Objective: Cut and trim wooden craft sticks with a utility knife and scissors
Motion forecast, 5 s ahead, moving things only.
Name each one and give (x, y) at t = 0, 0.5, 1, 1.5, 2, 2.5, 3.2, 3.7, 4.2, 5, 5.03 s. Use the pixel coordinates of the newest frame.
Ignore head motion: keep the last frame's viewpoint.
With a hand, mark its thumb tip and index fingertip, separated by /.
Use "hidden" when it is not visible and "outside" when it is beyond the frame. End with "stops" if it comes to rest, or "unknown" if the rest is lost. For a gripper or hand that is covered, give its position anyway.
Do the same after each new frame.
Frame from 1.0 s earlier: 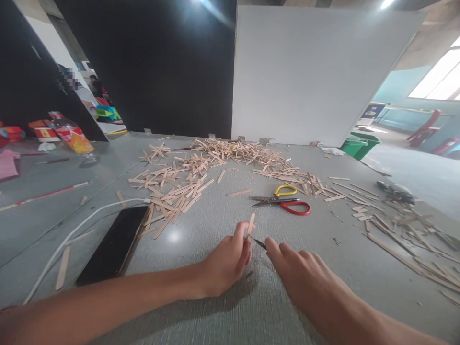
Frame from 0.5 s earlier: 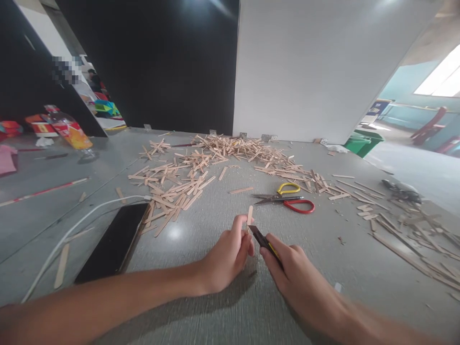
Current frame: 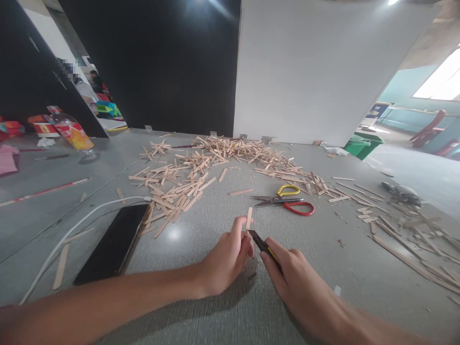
yellow and black utility knife: (271, 254) (266, 249) (282, 266) (278, 247) (283, 243) (283, 242) (289, 250) (271, 244) (276, 248) (263, 239) (263, 239)
right hand: (262, 255)/(263, 266) (270, 258)/(268, 266) (266, 254)/(266, 269) (293, 261)/(271, 252) (302, 255)/(276, 246) (302, 255)/(276, 247) (296, 254)/(282, 254) (296, 256)/(276, 257) (276, 249)/(274, 256) (292, 254)/(275, 254) (288, 253)/(274, 255)

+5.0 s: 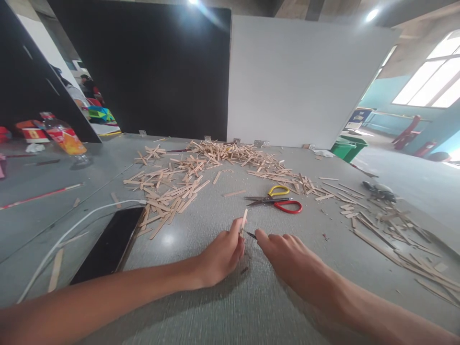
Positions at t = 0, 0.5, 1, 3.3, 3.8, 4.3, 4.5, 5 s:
wooden craft stick: (244, 221) (244, 221) (245, 221) (260, 214) (263, 216) (259, 226) (253, 233) (253, 234)
yellow and black utility knife: (254, 237) (258, 238) (259, 243) hidden hidden (285, 249) (263, 245) (264, 246)
left hand: (247, 237)/(251, 228) (247, 237)/(251, 227) (247, 237)/(251, 223) (257, 230)/(265, 225) (256, 231)/(264, 233) (253, 239)/(260, 237) (253, 241)/(254, 246) (251, 245)/(253, 245)
right hand: (277, 248)/(265, 250) (276, 244)/(264, 251) (266, 249)/(261, 257) unknown

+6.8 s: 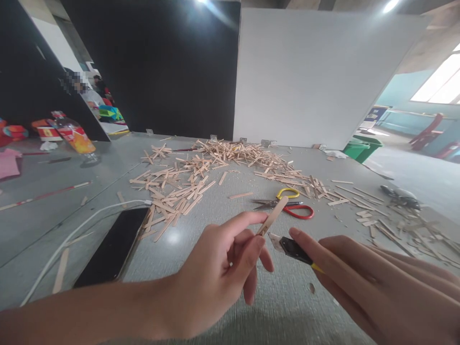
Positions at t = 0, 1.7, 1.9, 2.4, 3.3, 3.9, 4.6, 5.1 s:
wooden craft stick: (272, 218) (268, 234) (267, 232) (257, 211) (285, 250) (279, 250) (278, 245) (260, 214)
yellow and black utility knife: (316, 266) (307, 267) (303, 261) (339, 272) hidden hidden hidden (286, 254)
left hand: (268, 236)/(276, 225) (259, 257)/(266, 244) (261, 257)/(267, 241) (258, 222)/(261, 213) (272, 269)/(287, 252) (267, 259)/(267, 264) (269, 257)/(272, 253) (262, 231)/(268, 227)
right hand: (334, 266)/(292, 238) (310, 262)/(280, 247) (324, 276)/(282, 244) (314, 258)/(288, 237) (296, 241)/(301, 251) (293, 248)/(301, 254) (292, 242)/(293, 245) (277, 236)/(271, 229)

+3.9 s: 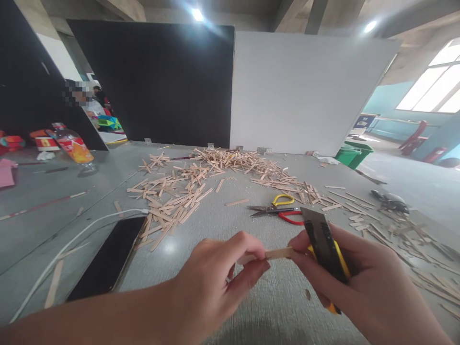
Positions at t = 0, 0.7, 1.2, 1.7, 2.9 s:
wooden craft stick: (272, 255) (272, 250) (254, 221) (262, 217) (253, 218)
yellow and black utility knife: hidden (321, 259) (278, 259) (274, 262) (274, 262)
scissors with red and yellow handles: (280, 211) (280, 211) (280, 211) (280, 211) (291, 225)
left hand: (261, 264)/(261, 269) (263, 262)/(267, 258) (257, 237)/(263, 233) (258, 235)/(263, 242) (244, 221)/(236, 231)
right hand: (284, 252)/(293, 259) (285, 247)/(286, 250) (273, 243)/(268, 236) (296, 217)/(282, 210) (301, 229)/(298, 227)

